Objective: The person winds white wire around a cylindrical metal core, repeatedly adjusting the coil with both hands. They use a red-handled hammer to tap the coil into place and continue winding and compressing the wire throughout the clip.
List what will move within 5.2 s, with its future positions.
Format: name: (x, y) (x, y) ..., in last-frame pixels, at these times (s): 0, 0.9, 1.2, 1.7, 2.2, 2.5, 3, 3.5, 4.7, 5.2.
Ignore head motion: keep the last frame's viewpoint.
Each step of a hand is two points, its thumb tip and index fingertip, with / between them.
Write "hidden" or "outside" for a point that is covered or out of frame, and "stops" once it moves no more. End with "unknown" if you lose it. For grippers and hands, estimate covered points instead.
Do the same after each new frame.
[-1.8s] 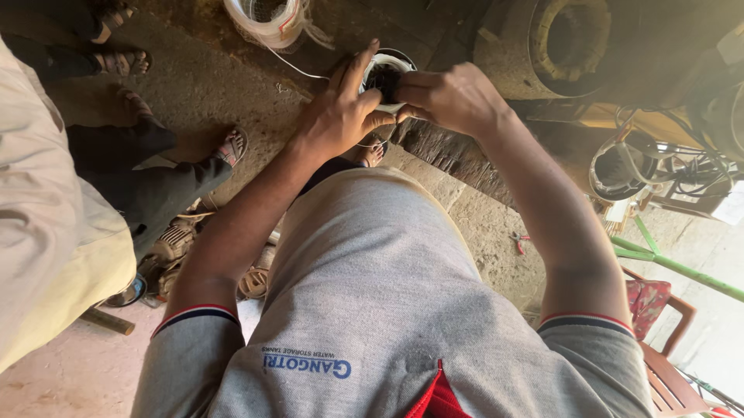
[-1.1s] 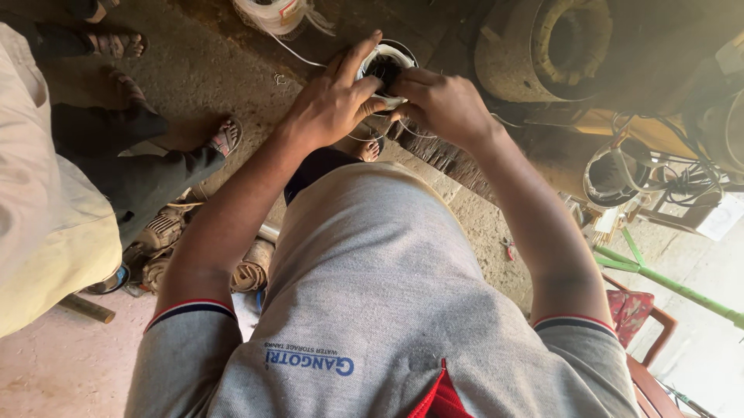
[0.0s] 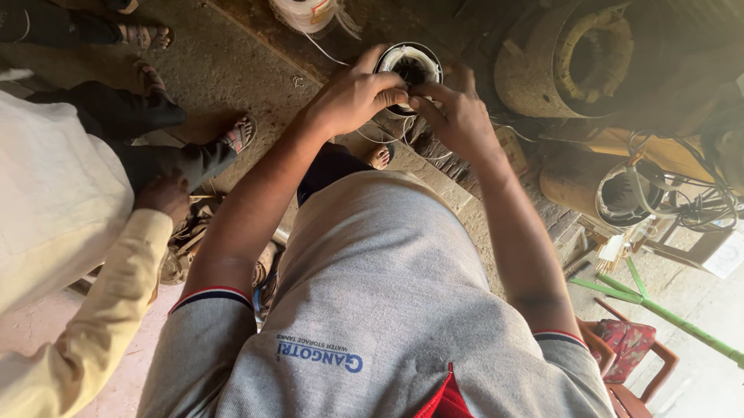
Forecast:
cylindrical metal stator core with white windings: (408, 77) (407, 87) (396, 89) (402, 84) (413, 86) (412, 71) (411, 69) (405, 68) (396, 78) (401, 88)
white wire strand: (393, 135) (393, 147) (427, 129) (424, 119) (330, 44) (325, 38) (322, 43) (316, 44) (304, 52) (306, 57)
left hand: (406, 99)/(399, 85) (406, 113)/(401, 98) (409, 121)/(405, 99) (398, 128)/(387, 72) (405, 145)/(427, 63) (411, 114)/(436, 92) (408, 111)/(433, 91) unknown
right hand: (411, 104)/(415, 88) (452, 105)/(453, 102) (454, 130)/(442, 125) (459, 128)/(455, 116) (445, 108)/(439, 97) (425, 124)/(425, 108) (413, 132)/(416, 115) (409, 135)/(409, 117) (411, 113)/(411, 122) (411, 106)/(411, 106)

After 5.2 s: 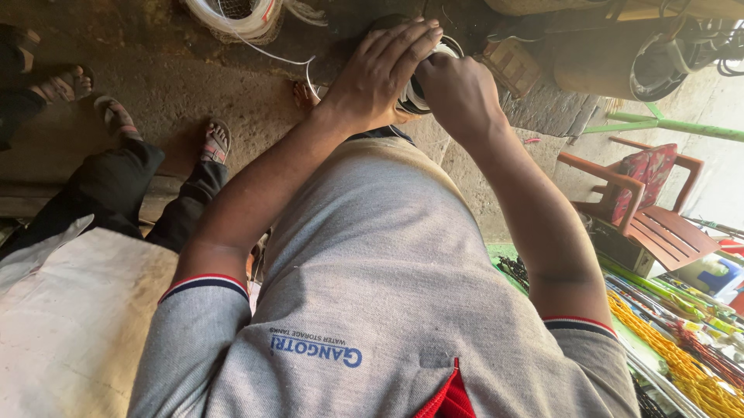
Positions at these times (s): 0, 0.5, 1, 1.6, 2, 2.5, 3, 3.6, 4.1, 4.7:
cylindrical metal stator core with white windings: (418, 65) (422, 55) (423, 42) (428, 38) (445, 34) (445, 34) (445, 34) (435, 38) (435, 32) (431, 32)
white wire strand: (308, 70) (314, 69) (324, 68) (327, 69) (445, 75) (461, 130) (451, 97) (286, 64) stops
left hand: (408, 95)/(434, 32) (416, 109)/(428, 6) (422, 90)/(425, 71) (445, 95)/(443, 83) (437, 68)/(440, 64) (430, 94)/(440, 74) (418, 91)/(426, 43) (412, 100)/(422, 81) (414, 104)/(420, 97) (411, 104)/(422, 96)
right hand: (430, 77)/(429, 76) (429, 62)/(430, 57) (446, 53)/(439, 56) (434, 63)/(428, 53) (439, 93)/(444, 82) (449, 147)/(448, 145) (502, 108)/(500, 91) (466, 68)/(465, 56) (446, 79)/(448, 60) (453, 86)/(447, 67)

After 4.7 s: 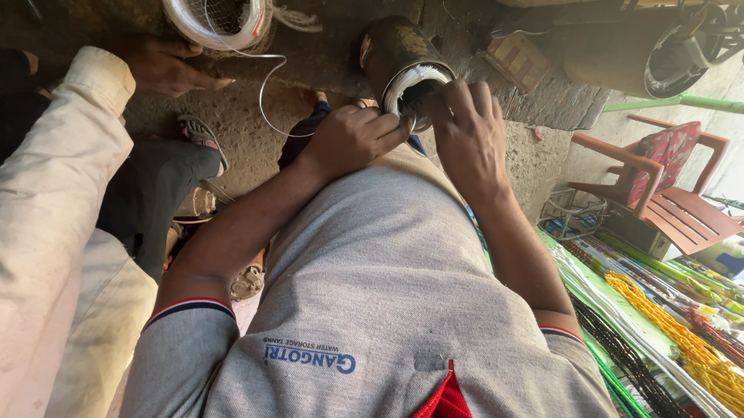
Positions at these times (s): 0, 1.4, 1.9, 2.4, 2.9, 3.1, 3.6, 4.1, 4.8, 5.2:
cylindrical metal stator core with white windings: (407, 70) (401, 65) (407, 69) (408, 68) (401, 65) (390, 60) (385, 56) (383, 56) (382, 58) (374, 57)
white wire strand: (263, 95) (261, 114) (264, 99) (264, 93) (260, 95) (256, 99) (264, 109) (267, 104) (275, 100) (300, 83)
left hand: (395, 131)/(406, 123) (404, 128)/(397, 78) (399, 124)/(400, 117) (399, 128)/(396, 125) (395, 125)/(402, 117) (393, 113)/(399, 101) (403, 123)/(399, 98) (400, 116)/(399, 102) (408, 126)/(413, 109) (398, 111)/(418, 97)
right hand: (436, 116)/(429, 98) (429, 79)/(427, 63) (437, 105)/(431, 84) (432, 109)/(425, 91) (415, 96)/(413, 82) (411, 80)/(411, 75) (410, 47)/(399, 51) (409, 55)/(397, 56) (403, 59)/(403, 58) (396, 60)/(395, 54)

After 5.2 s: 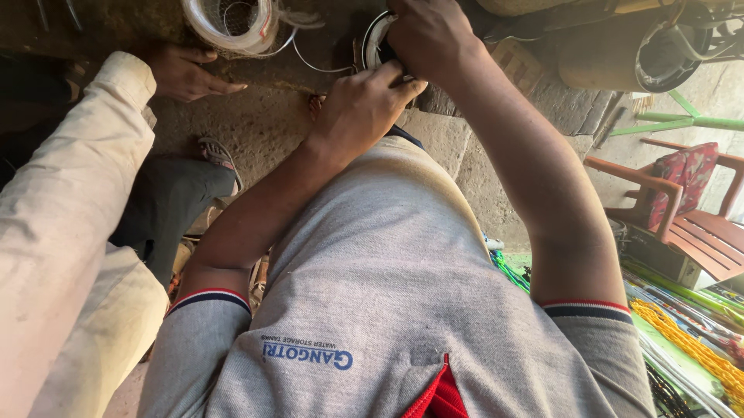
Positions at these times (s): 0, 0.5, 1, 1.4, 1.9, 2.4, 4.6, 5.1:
cylindrical metal stator core with white windings: (381, 44) (380, 47) (383, 52) (391, 55) stops
white wire strand: (309, 64) (317, 69) (322, 84) (388, 77) (394, 102) (401, 116) (386, 95) (377, 127)
left hand: (405, 93)/(424, 78) (398, 111)/(413, 83) (403, 100)/(410, 85) (378, 92)/(380, 89) (379, 98)/(385, 99) (389, 91)/(387, 93) unknown
right hand: (403, 46)/(402, 41) (406, 59)/(402, 53) (405, 70)/(389, 59) (405, 123)/(392, 107) (396, 126)/(395, 112) (401, 137)/(399, 139) (420, 145)/(423, 145) (406, 102)/(403, 83)

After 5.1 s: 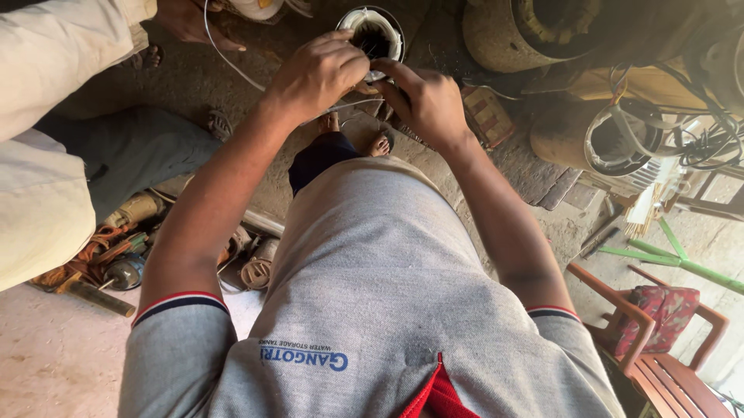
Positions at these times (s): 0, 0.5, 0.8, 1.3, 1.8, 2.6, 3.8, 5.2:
white wire strand: (349, 104) (369, 84) (369, 80) (347, 93) (390, 85) (399, 64) (343, 94) (317, 129)
left hand: (362, 60)/(354, 69) (364, 61)/(357, 64) (367, 53)/(355, 53) (408, 122)/(409, 118) (399, 133)/(390, 116) (372, 65)/(346, 64) (385, 70)/(371, 74) (321, 132)/(305, 125)
right hand: (381, 87)/(383, 69) (372, 65)/(387, 59) (382, 68)/(387, 55) (413, 100)/(417, 98) (396, 105)/(391, 88) (444, 39)/(436, 50) (474, 108)/(465, 105) (450, 118)/(453, 112)

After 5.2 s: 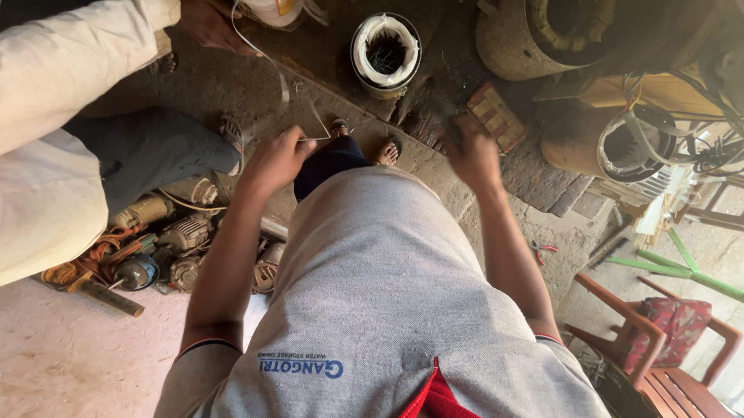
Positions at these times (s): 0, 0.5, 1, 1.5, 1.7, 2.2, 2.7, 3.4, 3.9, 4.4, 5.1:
cylindrical metal stator core with white windings: (386, 55) (386, 55) (386, 55) (386, 55) (386, 55) (384, 45) (383, 24) outside outside (374, 6) (368, 4)
white wire strand: (314, 137) (405, 108) (390, 99) (382, 43) (393, 54) (388, 66) (367, 39) (373, 27) (357, 42) outside outside
left hand: (318, 140)/(304, 133) (392, 132)/(401, 125) (378, 88)/(374, 44) outside (335, 27)/outside (367, 66)/(357, 27) (361, 37)/(365, 23) (356, 43)/outside (354, 47)/(352, 36) (355, 61)/(354, 33) (347, 64)/(344, 63)
right hand: (443, 128)/(446, 122) (397, 130)/(390, 110) (397, 102)/(387, 109) (393, 70)/(384, 75) (398, 76)/(399, 75) (390, 67)/(401, 65) (364, 38)/(366, 17) (383, 46)/(375, 52) (371, 47)/(370, 29) (398, 36)/(397, 21) (369, 67)/(373, 41)

